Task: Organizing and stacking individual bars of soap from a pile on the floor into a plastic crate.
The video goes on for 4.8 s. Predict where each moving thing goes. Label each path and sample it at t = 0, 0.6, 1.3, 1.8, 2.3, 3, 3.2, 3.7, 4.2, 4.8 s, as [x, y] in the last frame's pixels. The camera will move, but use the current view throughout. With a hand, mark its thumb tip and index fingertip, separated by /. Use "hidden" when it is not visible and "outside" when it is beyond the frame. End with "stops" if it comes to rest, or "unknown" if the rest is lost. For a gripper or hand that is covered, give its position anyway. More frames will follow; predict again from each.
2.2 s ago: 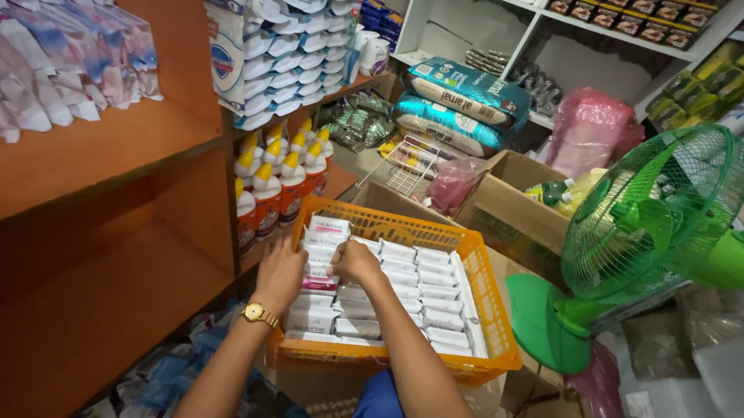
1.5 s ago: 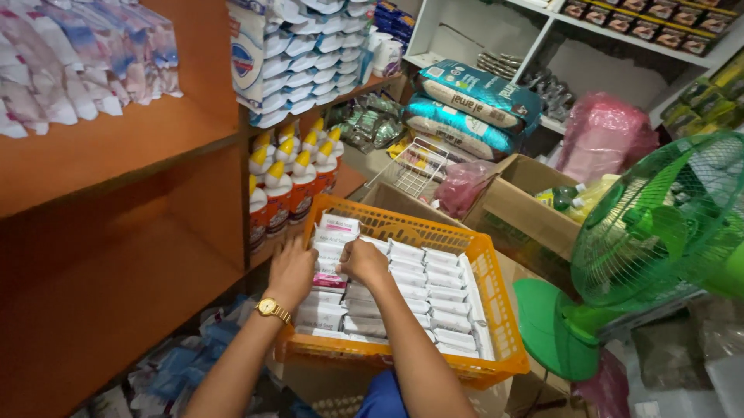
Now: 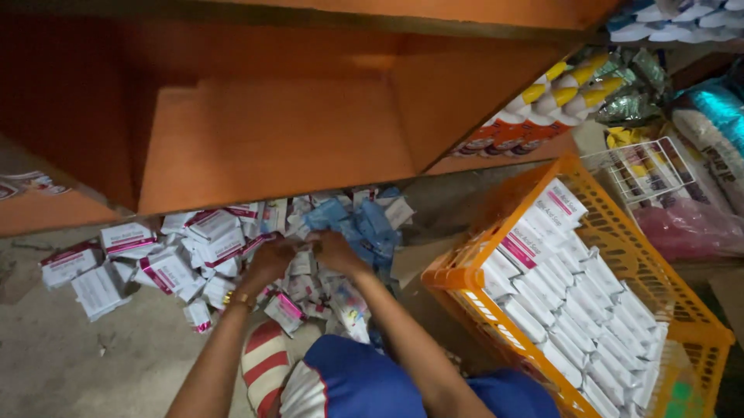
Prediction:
white and pink wrapped soap bars: hidden hidden [287, 252] [292, 244] [417, 228] [556, 289] [547, 285] [540, 284] stops
left hand: [295, 249]/[302, 244] [308, 240]/[304, 247] [287, 266]/[276, 275] [261, 253]/[264, 248] [370, 200]/[366, 196] [546, 269]/[556, 256] [534, 265]/[553, 253] [527, 270]/[536, 265] [524, 271]/[531, 264] [515, 271]/[523, 257]
right hand: [312, 246]/[306, 243] [320, 261]/[315, 241] [314, 255]/[312, 235] [308, 242]/[308, 221] [447, 260]/[456, 227] [549, 299]/[559, 278] [541, 296]/[550, 276] [531, 289]/[545, 268] [537, 289]/[552, 277] [543, 288]/[550, 278]

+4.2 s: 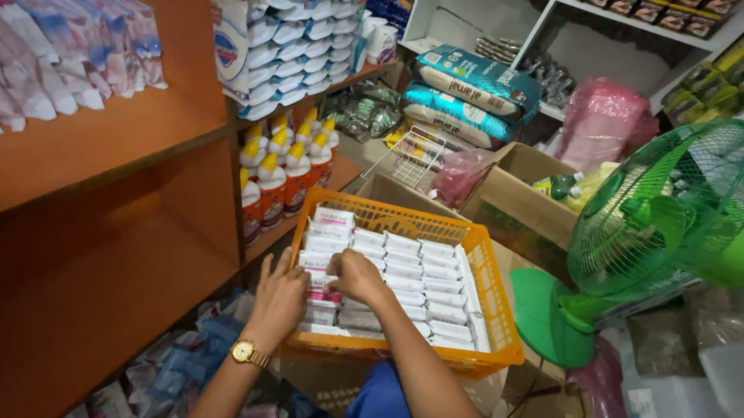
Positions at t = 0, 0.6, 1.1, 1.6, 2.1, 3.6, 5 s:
white and pink wrapped soap bars: hidden hidden hidden hidden hidden outside [332, 297]
left hand: [300, 288]/[305, 279] [303, 292]/[304, 277] [280, 288]/[284, 276] [124, 416]/[131, 398] outside outside [310, 296]/[313, 277]
right hand: [327, 291]/[334, 274] [330, 287]/[332, 277] [317, 275]/[320, 266] [210, 332]/[195, 321] outside outside [335, 295]/[333, 273]

